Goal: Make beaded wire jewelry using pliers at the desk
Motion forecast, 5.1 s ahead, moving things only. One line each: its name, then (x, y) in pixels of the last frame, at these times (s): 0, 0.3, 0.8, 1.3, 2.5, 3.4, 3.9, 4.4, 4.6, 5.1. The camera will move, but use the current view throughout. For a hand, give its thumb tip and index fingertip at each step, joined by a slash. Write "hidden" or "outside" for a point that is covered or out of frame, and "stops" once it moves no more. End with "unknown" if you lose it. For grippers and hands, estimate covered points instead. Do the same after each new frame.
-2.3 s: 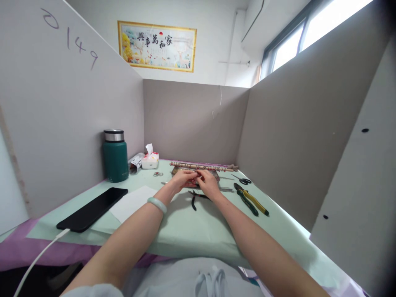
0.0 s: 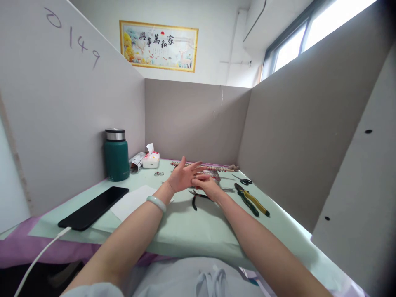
small black-handled pliers: (197, 197) (197, 197) (197, 197) (197, 197) (197, 197) (195, 193) (188, 181) (189, 178) (191, 182) (196, 182)
small beaded wire ring: hidden hidden hidden (201, 172) (197, 173) (190, 169) (195, 173) (194, 171) stops
left hand: (185, 157)/(203, 162) (184, 156)/(203, 163) (184, 156)/(201, 162) (185, 156)/(200, 161) (197, 172)/(196, 173) (192, 167)/(190, 169) (192, 171)/(190, 171) (192, 168)/(189, 171) (193, 167)/(190, 170) (194, 167)/(191, 167)
right hand: (192, 181)/(193, 182) (194, 178)/(193, 179) (195, 177)/(195, 175) (202, 171)/(203, 170) (198, 172)/(198, 174) (201, 192)/(199, 191) (198, 175)/(198, 174) (188, 182)/(187, 181) (188, 177)/(190, 183) (196, 169)/(193, 182)

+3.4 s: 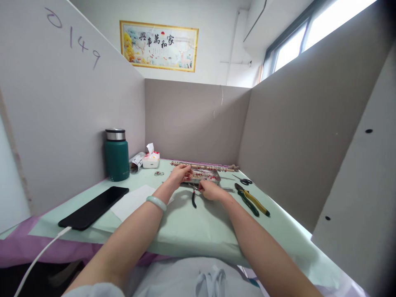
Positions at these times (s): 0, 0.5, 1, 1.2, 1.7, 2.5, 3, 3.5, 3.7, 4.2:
small black-handled pliers: (196, 193) (188, 180) (189, 178) (191, 182) (196, 181) (198, 182) (198, 183) (198, 184) stops
right hand: (201, 192)/(199, 191) (198, 175)/(198, 174) (188, 182)/(188, 181) (188, 177)/(190, 183) (196, 169)/(193, 182) (195, 171)/(195, 186) (195, 172)/(195, 187) stops

